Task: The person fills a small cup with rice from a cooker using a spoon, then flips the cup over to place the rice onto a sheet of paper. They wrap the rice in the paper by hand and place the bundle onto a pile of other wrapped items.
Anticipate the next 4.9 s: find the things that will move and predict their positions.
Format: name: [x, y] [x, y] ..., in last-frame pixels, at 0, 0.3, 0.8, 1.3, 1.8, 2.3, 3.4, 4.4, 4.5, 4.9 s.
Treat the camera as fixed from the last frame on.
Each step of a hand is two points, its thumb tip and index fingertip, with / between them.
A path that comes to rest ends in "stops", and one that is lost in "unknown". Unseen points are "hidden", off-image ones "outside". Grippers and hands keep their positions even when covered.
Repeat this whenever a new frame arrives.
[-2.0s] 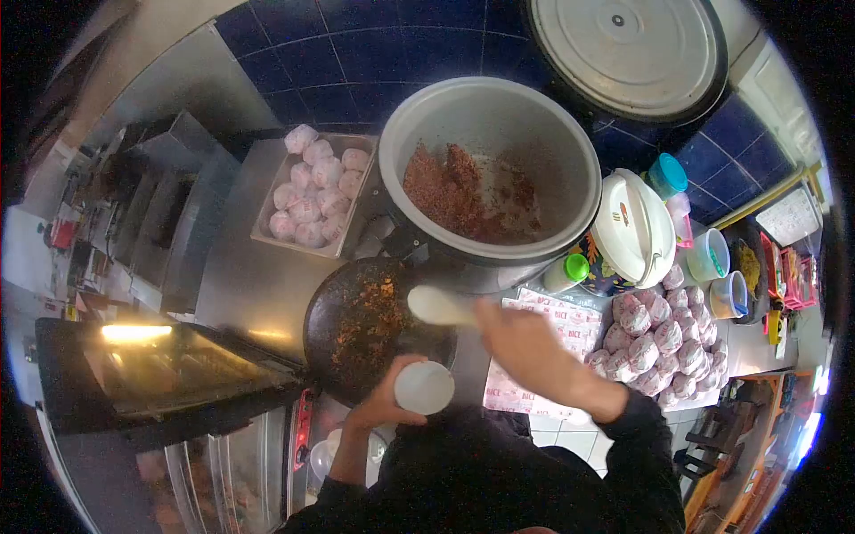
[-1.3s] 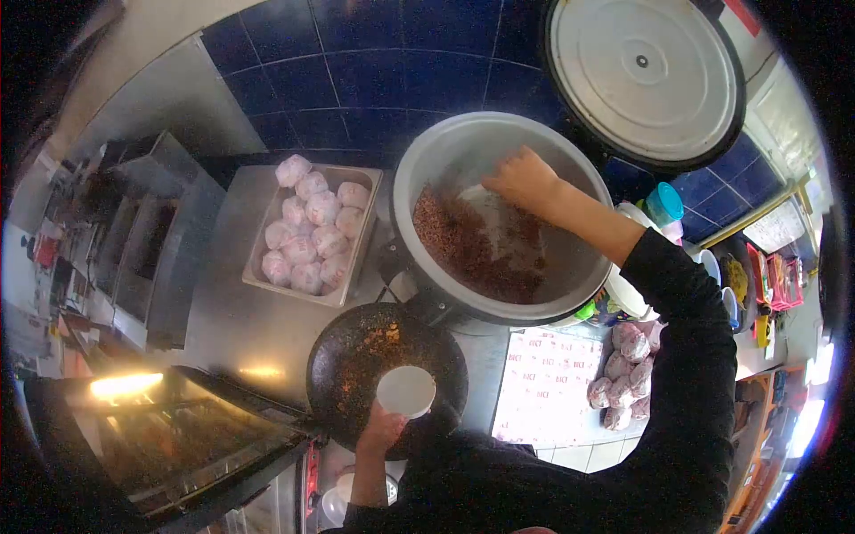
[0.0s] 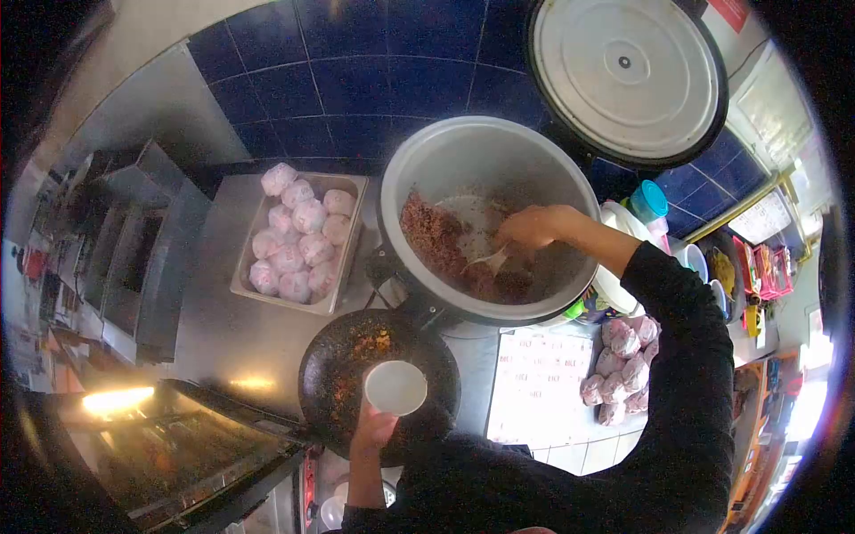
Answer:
small white cup: [395, 388] [385, 392] [375, 367] [533, 267] [527, 233] [516, 206] [427, 206] [504, 203] [503, 197] [495, 198]
white plastic rice spoon: [496, 259] [499, 262] [517, 268] [548, 266] [555, 243] [588, 192] [481, 229] [531, 205] [538, 201] [573, 185]
portion of red rice: hidden hidden [501, 280] [508, 258] [517, 231] [527, 197] [429, 195] [517, 186] [512, 178] [503, 186]
left hand: [392, 413]/[383, 368] [388, 414]/[368, 372] [386, 391]/[337, 328] [549, 295]/[525, 230] [545, 236]/[500, 196] [495, 168]/[526, 189] [373, 183]/[417, 160] [492, 172]/[498, 173] [495, 168]/[505, 171] [476, 161]/[495, 158]
right hand: [513, 253]/[495, 253] [516, 270]/[499, 265] [531, 266]/[520, 264] [562, 259]/[550, 262] [572, 230]/[571, 235] [619, 213]/[618, 202] [500, 214]/[494, 211] [564, 213]/[567, 199] [544, 234]/[551, 224] [603, 209]/[602, 193]

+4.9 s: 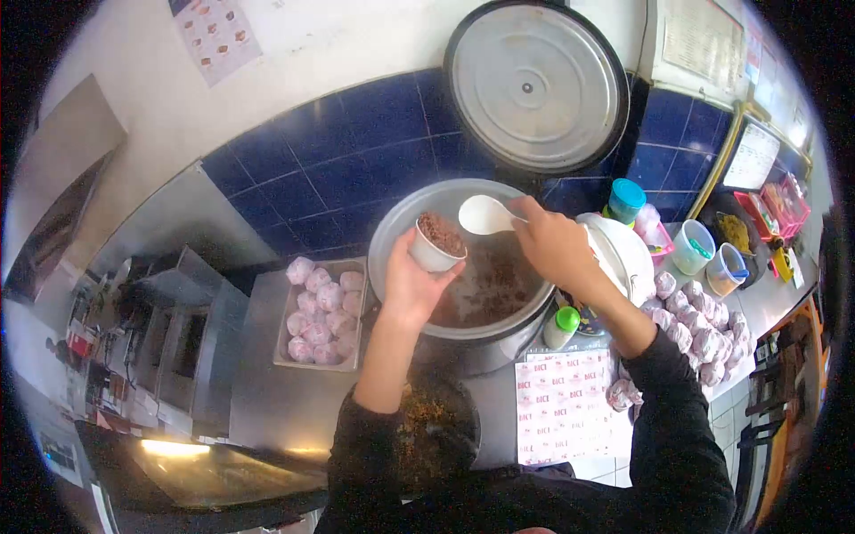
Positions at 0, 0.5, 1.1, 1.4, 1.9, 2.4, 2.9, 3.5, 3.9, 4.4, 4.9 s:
white plastic rice spoon: [494, 215] [463, 249] [479, 208] [481, 218] [489, 214] [479, 233] [452, 243] [482, 208] [485, 207] [474, 214] [476, 226]
portion of red rice: [441, 235] [429, 235] [449, 253] [434, 247] [435, 245] [424, 232] [423, 227] [449, 243] [447, 254] [434, 251] [435, 250]
left hand: [410, 224]/[432, 216] [405, 228]/[433, 219] [416, 232]/[444, 228] [399, 233]/[432, 224] [398, 236]/[431, 225] [393, 230]/[423, 219] [407, 226]/[433, 214] [411, 235]/[441, 224] [411, 235]/[448, 230] [399, 241]/[431, 228] [399, 243]/[429, 228]
right hand: [525, 224]/[524, 211] [493, 254]/[480, 246] [504, 215]/[498, 210] [510, 223]/[499, 219] [522, 224]/[499, 224] [519, 250]/[507, 238] [491, 258]/[476, 250] [516, 226]/[500, 216] [511, 219]/[508, 213] [505, 222]/[491, 216] [510, 242]/[496, 239]

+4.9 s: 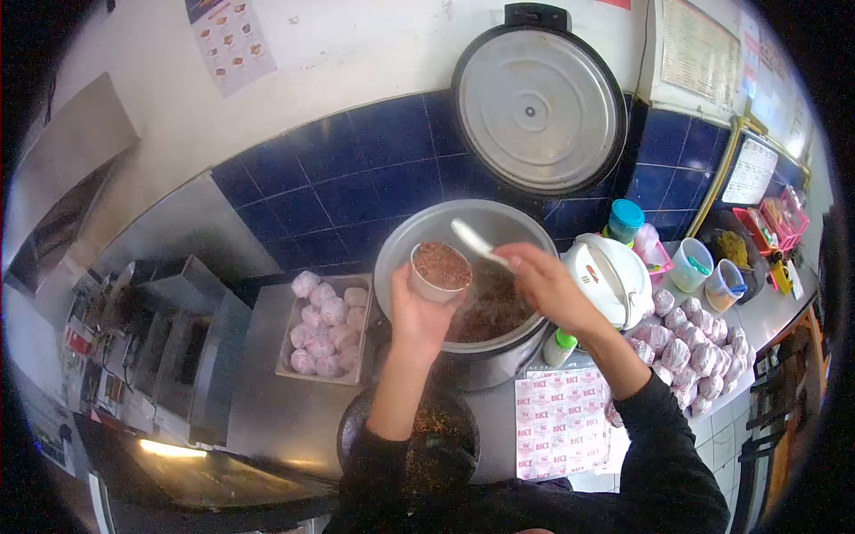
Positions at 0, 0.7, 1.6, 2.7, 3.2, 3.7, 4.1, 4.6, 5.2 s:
small white cup: [438, 272] [550, 432] [612, 426] [504, 444] [527, 439] [511, 437] [501, 435] [456, 456] [397, 477]
white plastic rice spoon: [480, 244] [630, 374] [645, 423] [509, 432] [532, 428] [551, 421] [526, 419] [518, 415] [400, 454]
portion of red rice: [441, 266] [539, 434] hidden [569, 423] stops
left hand: [406, 259]/[435, 245] [531, 421]/[546, 414] [592, 434]/[600, 403] [515, 456]/[493, 452] [544, 478]/[534, 456] [543, 436]/[542, 408] [524, 430]/[518, 411] [516, 431]/[507, 425] [399, 459]/[377, 462]
right hand: [511, 258]/[498, 256] [644, 386]/[629, 391] [666, 434]/[653, 440] [534, 436]/[527, 422] [582, 424]/[581, 406] [610, 449]/[613, 436] [617, 446]/[618, 432] [610, 444]/[610, 431] [604, 456]/[605, 445]

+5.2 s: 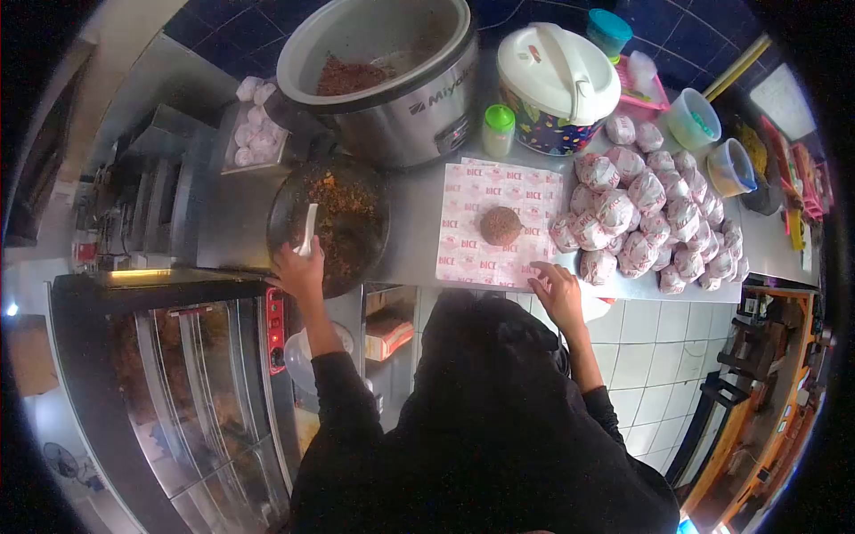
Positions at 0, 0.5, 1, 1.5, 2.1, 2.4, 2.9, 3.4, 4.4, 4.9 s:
portion of red rice: [500, 226] [500, 226] [500, 226] [500, 226] [500, 226] [500, 226] [500, 226] [501, 227] [497, 243] [497, 242]
left hand: [306, 238]/[285, 241] [437, 268]/[428, 257] [450, 277]/[441, 262] [446, 275]/[442, 259] [446, 274]/[443, 266] [444, 273]/[442, 268] [447, 253]/[441, 245] [493, 258]/[498, 249] [489, 281]/[494, 273] [490, 270]/[492, 261]
right hand: [532, 279]/[535, 265] [546, 281]/[550, 268] [551, 283]/[555, 270] [546, 291]/[550, 273] [545, 286]/[547, 273] [544, 286]/[548, 272] [524, 257]/[526, 252] [498, 297]/[501, 283] [503, 203]/[511, 170] [511, 211]/[512, 211]

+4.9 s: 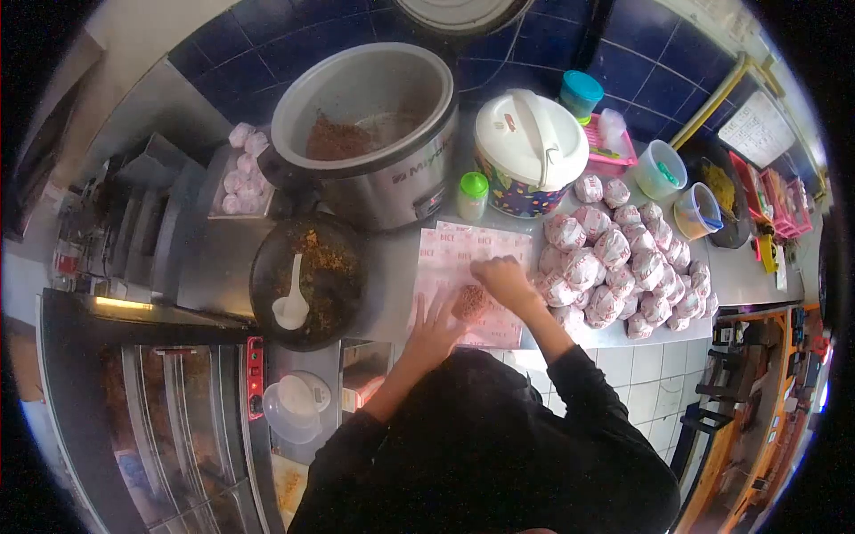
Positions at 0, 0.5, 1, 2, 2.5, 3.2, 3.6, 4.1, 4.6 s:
pink-printed wrapping paper sheet: [468, 302] [470, 313] [471, 303] [467, 303] [469, 304] [468, 306] [474, 303] [487, 316] [491, 301]
left hand: [462, 329]/[464, 321] [461, 319]/[468, 309] [450, 297]/[452, 288] [441, 301]/[440, 296] [445, 301]/[445, 290] [451, 301]/[449, 294] [448, 305]/[444, 300] [471, 314]/[473, 307] [481, 301]/[483, 275]
right hand: [482, 273]/[483, 274] [480, 314]/[485, 309] [499, 297]/[499, 293] [492, 307]/[494, 297] [495, 309]/[497, 300] [486, 321]/[492, 309] [491, 319]/[498, 308] [501, 289]/[488, 291] [502, 279]/[495, 276]

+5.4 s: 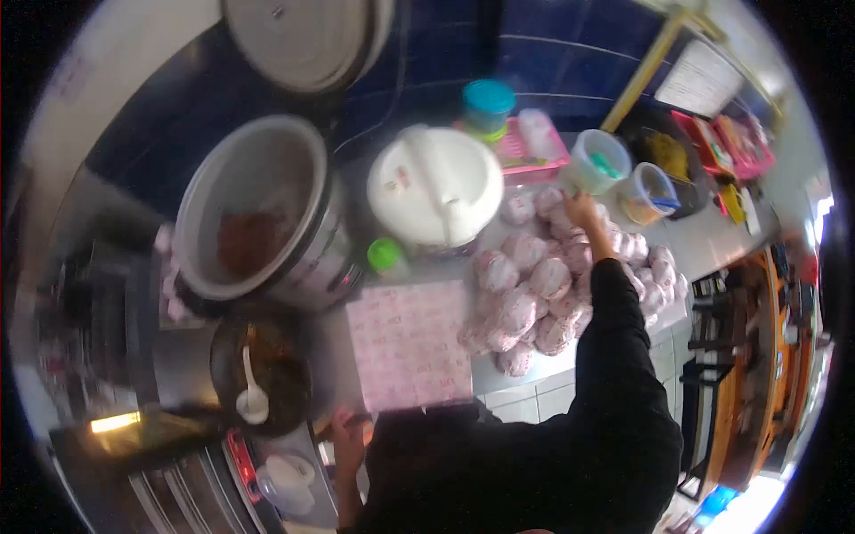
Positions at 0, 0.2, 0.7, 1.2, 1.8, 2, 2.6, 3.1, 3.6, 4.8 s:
small white cup: [252, 406] [252, 406] [251, 403] [259, 401] [231, 374] [237, 352] [235, 354] [232, 350] [224, 351] [218, 195]
white plastic rice spoon: [251, 387] [251, 387] [252, 385] [269, 390] [207, 209] [247, 203] [272, 215] [319, 217] hidden hidden
left hand: [358, 423]/[344, 405] [341, 421]/[337, 419] [265, 406]/[229, 404] [264, 404]/[229, 394] [234, 373]/[200, 370] [238, 352]/[206, 346] [237, 349]/[206, 346] [233, 346]/[203, 340] [225, 348]/[196, 344] [190, 186]/[200, 183]
right hand: [563, 195]/[572, 180] [573, 189]/[565, 173] [432, 283]/[428, 274] [250, 375]/[247, 371] [196, 214]/[179, 208] [239, 193]/[228, 194] [266, 203]/[271, 200] [300, 192]/[306, 190] [276, 246]/[279, 249] [218, 207]/[215, 185]

